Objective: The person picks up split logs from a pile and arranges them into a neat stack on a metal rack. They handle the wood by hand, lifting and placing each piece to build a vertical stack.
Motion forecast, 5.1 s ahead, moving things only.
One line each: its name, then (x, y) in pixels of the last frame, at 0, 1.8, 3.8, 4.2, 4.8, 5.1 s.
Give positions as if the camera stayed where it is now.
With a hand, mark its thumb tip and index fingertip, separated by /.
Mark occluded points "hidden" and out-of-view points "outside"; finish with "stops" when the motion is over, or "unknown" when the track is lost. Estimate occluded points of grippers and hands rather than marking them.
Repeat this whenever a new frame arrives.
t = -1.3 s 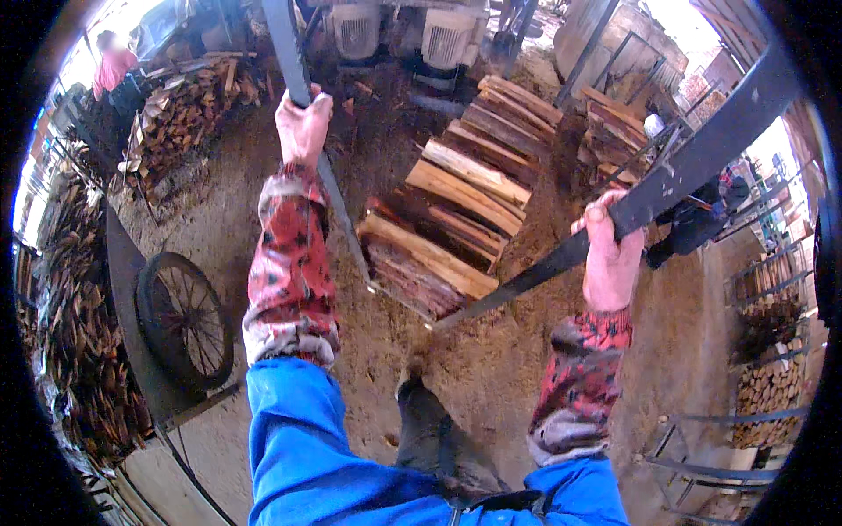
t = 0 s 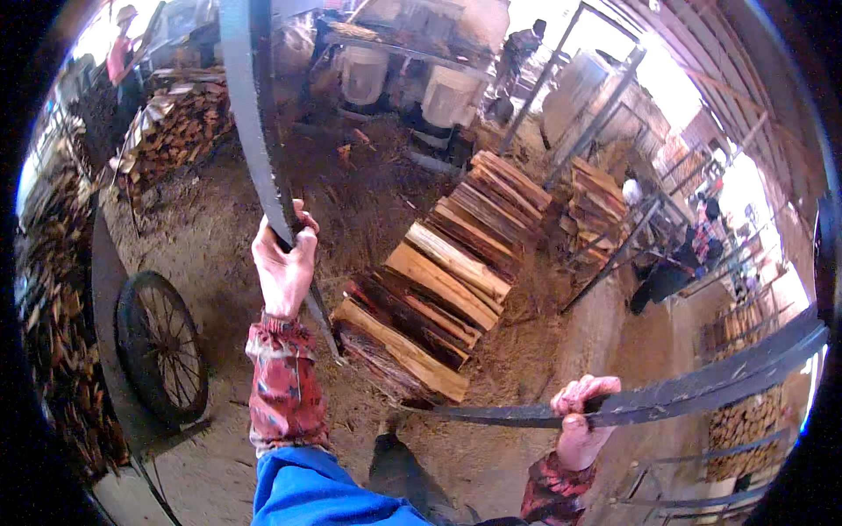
metal rack stacked with split logs: (445, 274) (358, 277) (379, 169) (430, 234) (494, 338) (494, 338)
left hand: (305, 234)/(301, 214) (332, 267)/(333, 228) (279, 306)/(312, 279) (276, 269)/(308, 252) (242, 214)/(242, 216) (266, 200)/(266, 205)
right hand: (562, 405)/(590, 392) (748, 344)/(738, 349) unknown

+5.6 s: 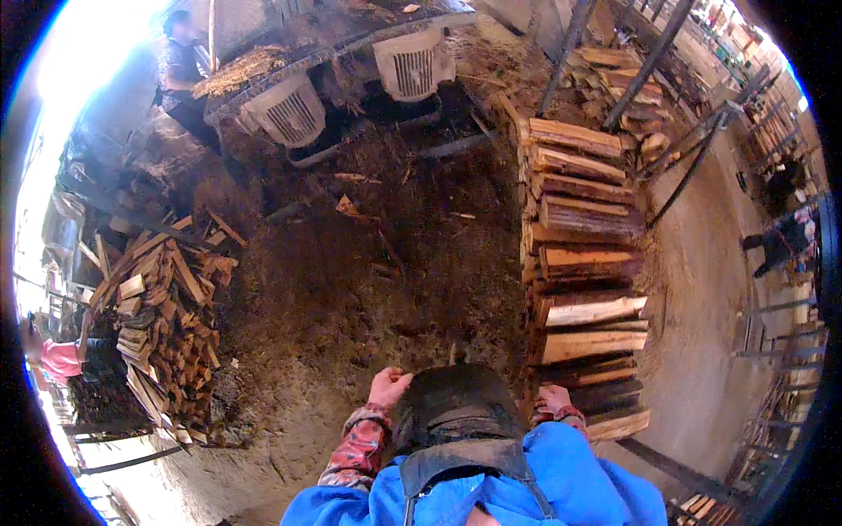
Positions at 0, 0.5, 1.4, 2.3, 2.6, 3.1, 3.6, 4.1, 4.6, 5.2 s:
left hand: (409, 377)/(401, 373) (386, 356)/(384, 363) (397, 230)/(394, 240) (334, 257)/(339, 264) (302, 213)/(305, 220) (293, 197)/(298, 205) (271, 141)/(275, 151) (241, 93)/(250, 106) (248, 83)/(247, 95) (230, 91)/(242, 98)
right hand: (539, 389)/(538, 393) (534, 338)/(535, 341) (537, 301)/(537, 292) (448, 187)/(452, 191) (392, 132)/(397, 134) (272, 50)/(276, 46) (244, 64)/(251, 56) (251, 71)/(258, 60) (253, 75)/(258, 64) (257, 71)/(263, 70)

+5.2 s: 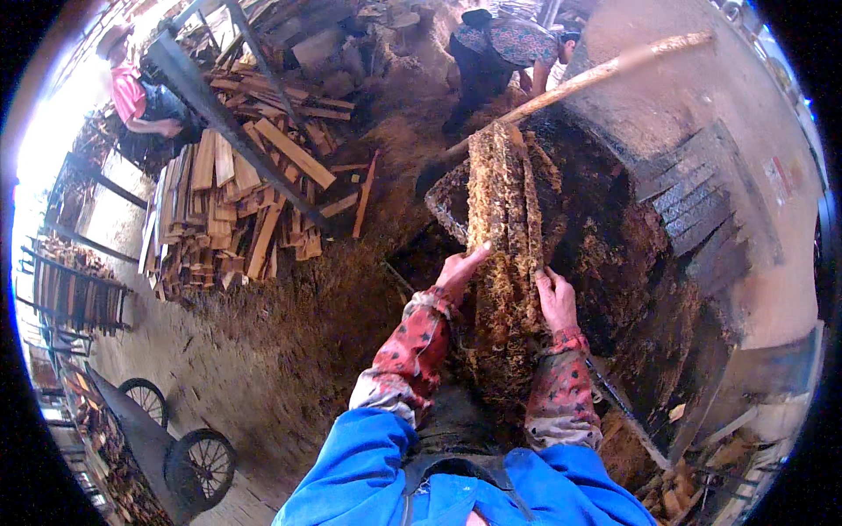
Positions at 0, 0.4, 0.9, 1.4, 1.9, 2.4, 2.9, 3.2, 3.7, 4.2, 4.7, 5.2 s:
bundle of sawdust-covered bark slabs: (505, 256) (501, 240) (500, 242) (491, 236) (443, 234) (427, 290) (429, 274) (412, 284) (357, 333) (302, 399) (80, 440) hidden
left hand: (488, 248)/(487, 262) (495, 260)/(491, 261) (499, 255)/(497, 258) (516, 257)/(507, 242) (486, 231)/(467, 219) (460, 277)/(431, 277) (466, 258)/(442, 271) (471, 247)/(450, 264) (430, 271)/(413, 291) (403, 303)/(386, 329) (87, 431)/(104, 443) (281, 455)/(293, 451)
right hand: (540, 275)/(548, 269) (526, 286)/(534, 280) (541, 270)/(531, 276) (521, 262)/(522, 252) (508, 231)/(494, 213) (473, 263)/(442, 246) (465, 240)/(428, 241) (469, 230)/(416, 234) (436, 251)/(381, 263) (405, 295)/(343, 312) (151, 371)/(115, 361) (199, 431)/(190, 436)

